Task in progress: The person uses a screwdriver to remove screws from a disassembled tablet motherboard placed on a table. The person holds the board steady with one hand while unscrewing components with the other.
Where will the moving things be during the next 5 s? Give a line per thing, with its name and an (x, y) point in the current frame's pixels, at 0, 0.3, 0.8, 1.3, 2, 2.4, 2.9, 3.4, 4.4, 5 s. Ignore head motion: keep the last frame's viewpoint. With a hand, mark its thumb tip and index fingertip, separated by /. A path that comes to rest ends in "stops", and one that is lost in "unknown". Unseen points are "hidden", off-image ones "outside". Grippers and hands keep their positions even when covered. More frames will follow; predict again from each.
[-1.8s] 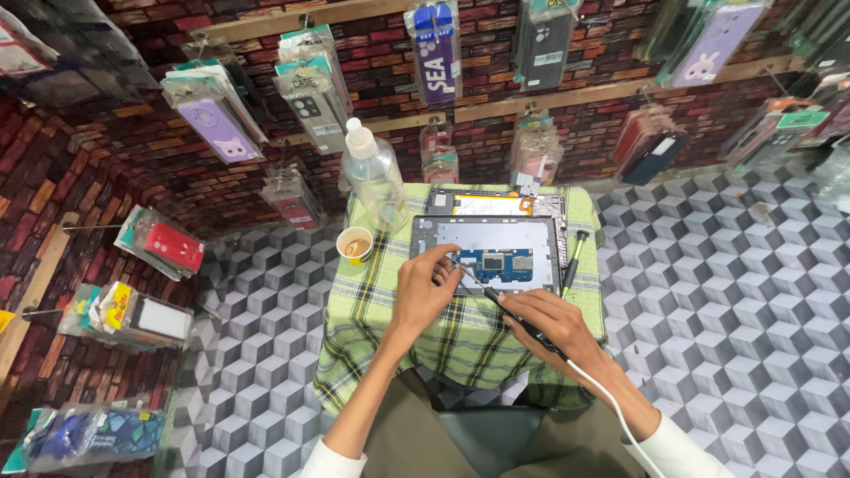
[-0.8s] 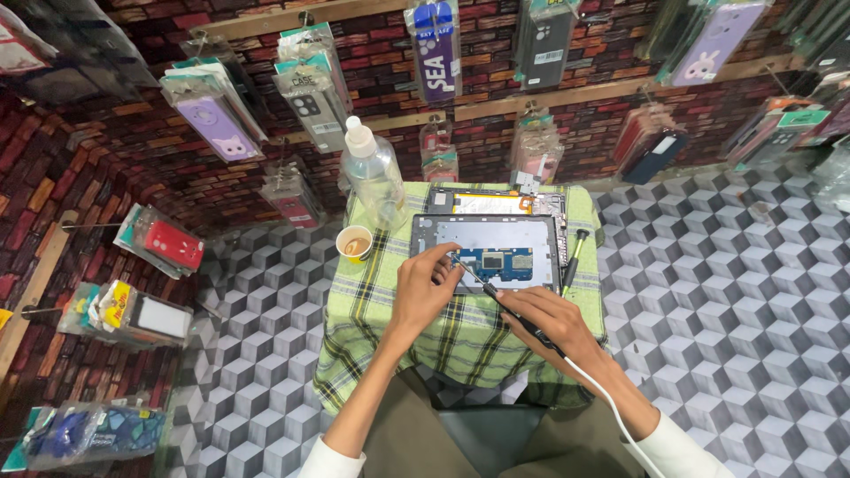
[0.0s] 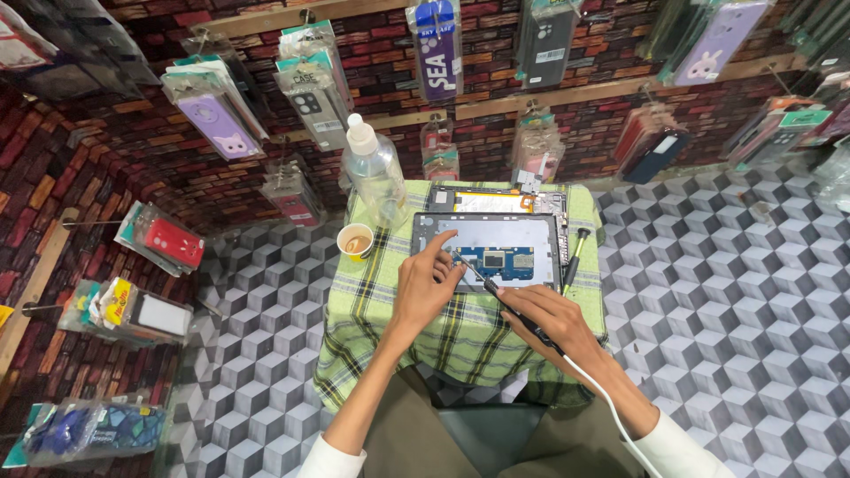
black soldering iron with white cord: (515, 311) (518, 315) (518, 313) (520, 316) (519, 315) (518, 316) (519, 316) (519, 316) (541, 302) (560, 287)
left hand: (462, 268)/(456, 232) (462, 269)/(455, 232) (463, 266)/(457, 232) (463, 267)/(460, 244) (463, 268)/(460, 244) (463, 267)/(461, 243) (463, 266)/(462, 244) (463, 267)/(462, 244) (468, 275)/(466, 233) (468, 221)/(475, 199)
right hand: (507, 317)/(503, 294) (509, 317)/(503, 295) (511, 315)/(504, 294) (512, 315)/(505, 295) (511, 315)/(504, 294) (510, 317)/(504, 294) (511, 317)/(504, 294) (510, 316)/(505, 295) (529, 302)/(528, 282) (554, 288)/(551, 267)

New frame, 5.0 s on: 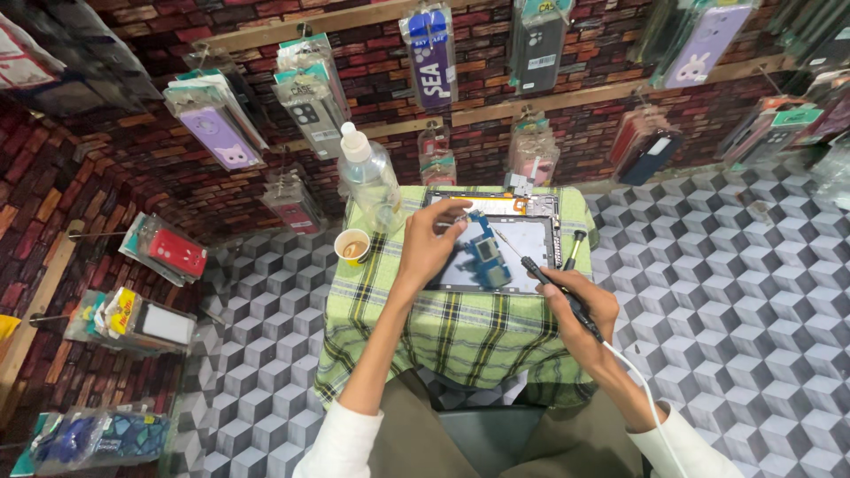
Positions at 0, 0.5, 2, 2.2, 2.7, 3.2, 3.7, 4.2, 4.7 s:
left hand: (463, 225)/(469, 203) (478, 212)/(479, 186) (494, 258)/(485, 232) (502, 266)/(497, 236) stops

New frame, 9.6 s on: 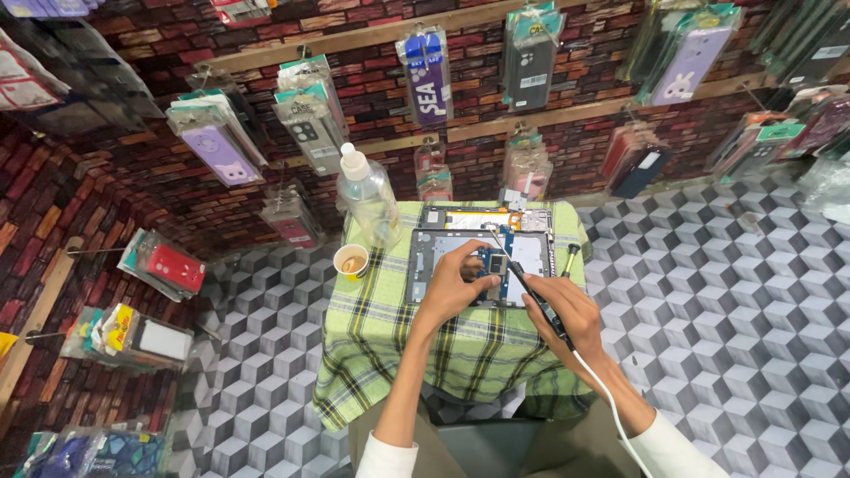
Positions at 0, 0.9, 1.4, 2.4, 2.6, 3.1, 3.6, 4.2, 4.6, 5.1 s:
blue circuit board: (495, 268) (495, 269) (493, 269) (472, 240) (470, 256) (485, 265) (475, 268) stops
black soldering iron with white cord: (531, 291) (541, 292) (539, 295) (542, 299) (540, 299) (539, 300) (538, 301) stops
left hand: (498, 281)/(494, 252) (497, 280)/(495, 253) (497, 280)/(492, 250) (472, 255)/(467, 194) (472, 278)/(461, 212) (467, 282)/(492, 227) (460, 269)/(452, 261) (455, 281)/(448, 242) (456, 276)/(461, 254) (453, 277)/(461, 255)

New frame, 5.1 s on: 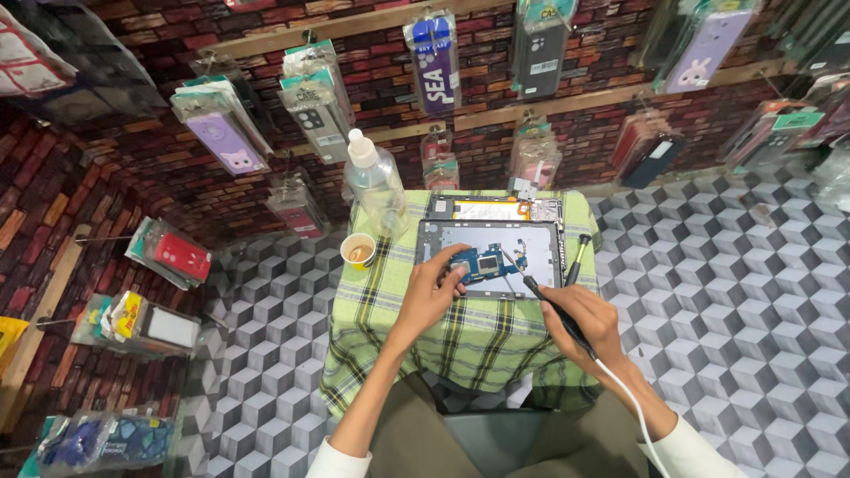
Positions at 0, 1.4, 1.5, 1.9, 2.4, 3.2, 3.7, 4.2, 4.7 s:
black soldering iron with white cord: (550, 303) (537, 314) stops
right hand: (547, 304)/(546, 289) (535, 318)/(529, 292) stops

